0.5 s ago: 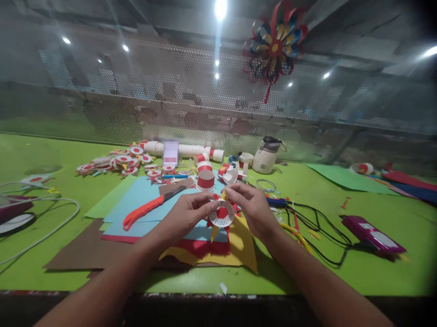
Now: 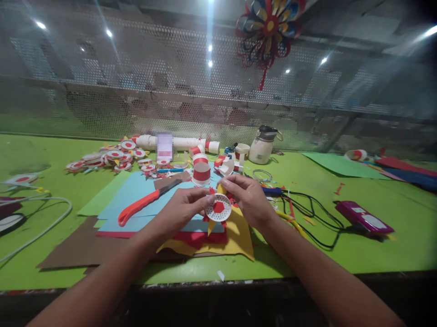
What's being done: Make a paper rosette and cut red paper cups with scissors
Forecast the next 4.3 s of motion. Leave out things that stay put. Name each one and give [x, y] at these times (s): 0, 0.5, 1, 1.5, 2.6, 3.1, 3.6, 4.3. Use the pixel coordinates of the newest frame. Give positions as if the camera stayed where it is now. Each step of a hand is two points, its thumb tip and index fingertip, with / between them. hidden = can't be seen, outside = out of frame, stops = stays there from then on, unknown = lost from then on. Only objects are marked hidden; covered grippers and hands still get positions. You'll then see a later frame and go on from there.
white paper rosette with red center and yellow points: [218, 208] [213, 198] [215, 200] [214, 199] [200, 188] [199, 186] [203, 189] [199, 186]
left hand: [217, 199]/[223, 201] [208, 190]/[213, 189] [208, 192]/[211, 188] [209, 191]/[212, 190] [195, 177]/[204, 180] [194, 178]/[198, 183] [199, 182]/[203, 184] [194, 179]/[198, 179]
right hand: [224, 182]/[222, 186] [220, 184]/[221, 193] [226, 185]/[229, 190] [222, 187]/[224, 192] [205, 196]/[212, 207] [207, 193]/[210, 203] [208, 201]/[212, 207] [206, 203]/[208, 206]

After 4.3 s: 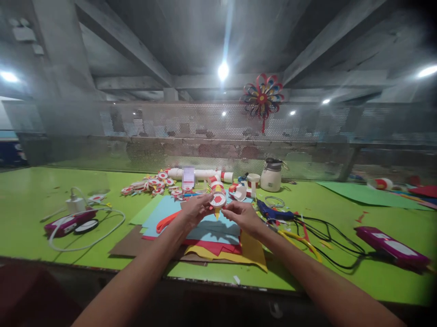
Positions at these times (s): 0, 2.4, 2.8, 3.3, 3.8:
right hand: [223, 211]/[225, 216] [224, 213]/[225, 221] [232, 200]/[235, 212] [236, 201]/[239, 212] [230, 209]/[234, 221]

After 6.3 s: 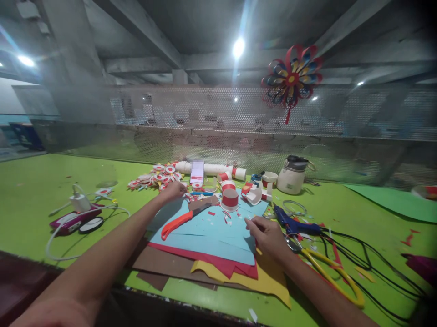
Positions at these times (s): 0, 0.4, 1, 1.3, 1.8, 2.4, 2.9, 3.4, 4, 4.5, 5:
orange-handled knife: [183, 219] [183, 219] [183, 219] [183, 219] [183, 219] [183, 219] [183, 219] [183, 219] [183, 219] [176, 224] [176, 219]
right hand: [246, 220]/[248, 233] [246, 220]/[248, 234] [247, 221]/[249, 235] [247, 221]/[249, 235] [246, 221]/[249, 235] [246, 222]/[250, 236] [246, 222]/[249, 236] [247, 221]/[249, 232] [221, 210]/[217, 201] [224, 211]/[223, 212] [225, 205]/[225, 207]

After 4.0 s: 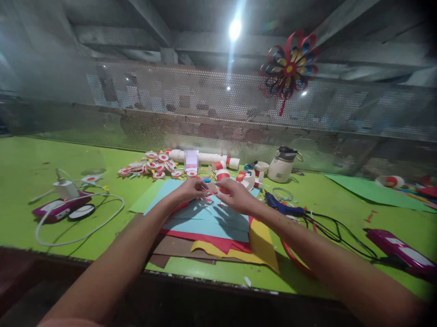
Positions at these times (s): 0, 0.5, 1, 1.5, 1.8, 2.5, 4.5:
orange-handled knife: [180, 206] [173, 210] [173, 205] [169, 195] [170, 196] [176, 200] [180, 210]
small brown paper piece: [204, 189] [204, 189] [204, 189] [193, 192] [200, 187] [255, 204] hidden
left hand: [211, 196]/[210, 192] [192, 200]/[186, 197] [187, 199]/[182, 199] [179, 187]/[172, 194] [178, 187]/[173, 195] [185, 198]/[178, 202] [195, 195]/[190, 197]
right hand: [218, 195]/[215, 187] [220, 197]/[219, 198] [222, 191]/[221, 193] [197, 190]/[197, 186] [205, 186]/[206, 184] [260, 192]/[259, 191] [241, 198]/[236, 194]

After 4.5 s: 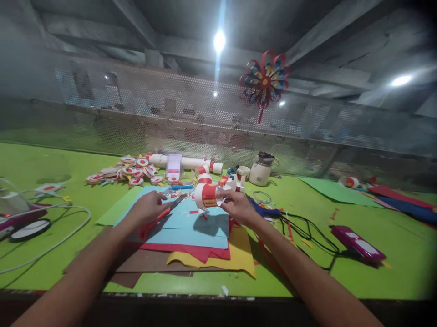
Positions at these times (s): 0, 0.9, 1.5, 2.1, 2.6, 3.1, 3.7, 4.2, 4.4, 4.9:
scissors with red and yellow handles: [268, 250] [268, 250] [268, 250] [268, 250] [268, 250] [270, 243] [288, 215] [282, 197] [279, 188] [256, 191]
red and white paper cup with gold emblem: [207, 195] [209, 199] [152, 166] [112, 198] [151, 196] [177, 195] [206, 201] [202, 196] [200, 193] [197, 202]
left hand: [174, 203]/[169, 205] [203, 198]/[203, 204] [142, 161]/[142, 165] [114, 188]/[116, 192] unknown
right hand: [221, 203]/[216, 199] [233, 199]/[226, 196] [240, 190]/[234, 189] [210, 219]/[208, 223] [220, 200]/[220, 206] [283, 256]/[278, 246] [297, 228]/[282, 221] unknown

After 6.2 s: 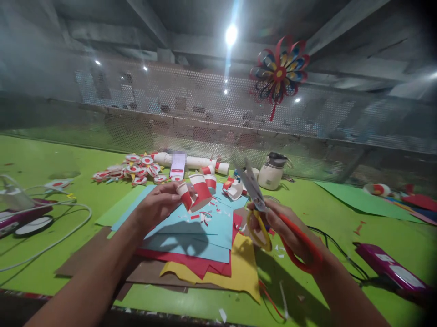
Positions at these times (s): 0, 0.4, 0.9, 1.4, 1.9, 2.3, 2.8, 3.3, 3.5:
scissors with red and yellow handles: [263, 209] [248, 234] [257, 211] [271, 213] [283, 205] [282, 202] [277, 217] [251, 227] [252, 224]
red and white paper cup with gold emblem: [195, 193] [173, 182] [191, 198] [197, 201] [207, 209] hidden hidden hidden hidden
cut red paper cup piece: [232, 189] [232, 189] [232, 189] [232, 189] [232, 189] [234, 187] [227, 175] [211, 170] [218, 178]
left hand: [181, 198]/[186, 195] [164, 194]/[167, 190] [185, 200]/[193, 194] [194, 210]/[200, 206] [230, 175]/[227, 174] [236, 177]/[232, 174] [227, 174]/[223, 166] [208, 176]/[198, 174] [218, 184]/[206, 177]
right hand: [266, 213]/[252, 214] [253, 251]/[236, 235] [256, 213]/[255, 224] [263, 209]/[266, 225] [278, 197]/[267, 205] [277, 198]/[269, 207] [265, 214]/[261, 220] [249, 235]/[240, 229] [251, 233]/[237, 224]

